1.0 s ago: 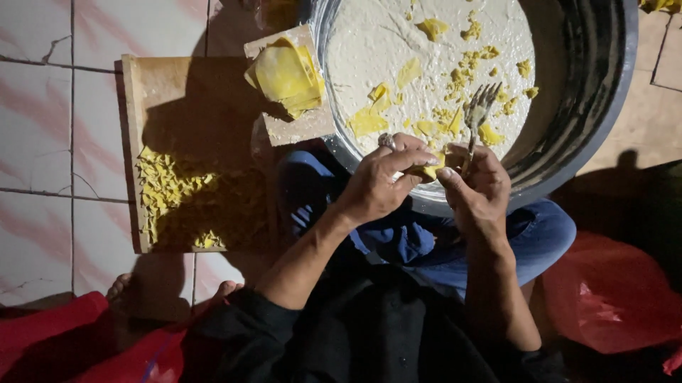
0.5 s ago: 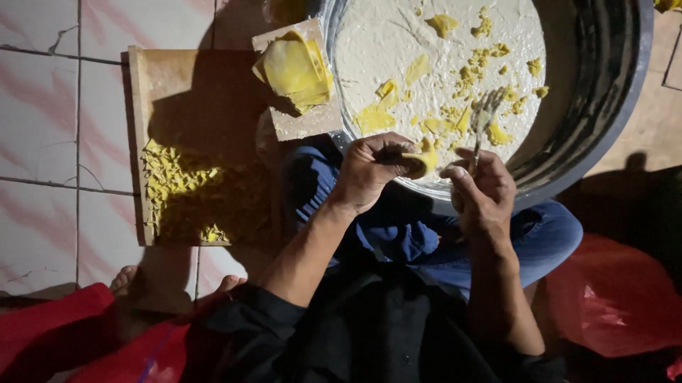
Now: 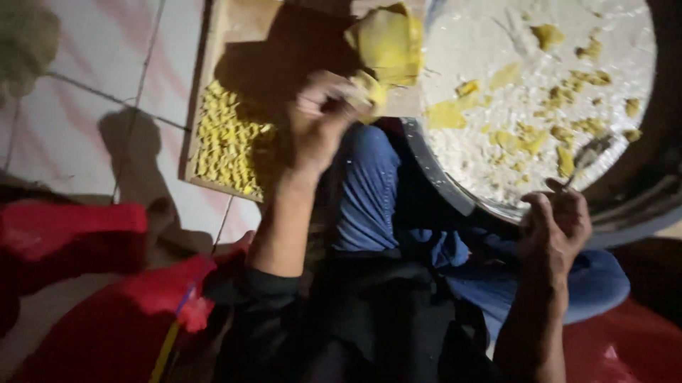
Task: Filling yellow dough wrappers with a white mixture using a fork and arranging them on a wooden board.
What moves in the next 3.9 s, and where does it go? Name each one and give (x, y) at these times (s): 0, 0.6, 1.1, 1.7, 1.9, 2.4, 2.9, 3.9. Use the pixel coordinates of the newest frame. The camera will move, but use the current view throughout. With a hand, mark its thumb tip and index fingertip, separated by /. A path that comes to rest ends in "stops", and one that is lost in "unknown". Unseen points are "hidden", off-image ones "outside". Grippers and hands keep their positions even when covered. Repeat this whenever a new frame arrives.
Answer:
metal fork: (580, 167) (558, 165) (558, 167) (555, 169) (554, 169) (552, 170) (542, 169) (536, 161)
folded yellow dumpling: (368, 94) (257, 89) hidden hidden hidden hidden hidden hidden
flat yellow dough wrapper: (384, 39) (384, 39) (384, 39) (384, 39) (384, 39) (384, 39) (394, 42) (397, 50)
left hand: (365, 101)/(353, 96) (255, 90)/(258, 85) (258, 108)/(263, 109) (260, 118)/(267, 116) (261, 107)/(263, 92) (400, 64)/(397, 49) (389, 54)/(387, 61) (384, 35)/(386, 29)
right hand: (536, 192)/(551, 194) (525, 190)/(534, 187) (527, 191)/(534, 185) (527, 192)/(533, 184) (527, 193)/(533, 184) (524, 194)/(532, 191) (523, 193)/(525, 185) (538, 189)/(538, 168)

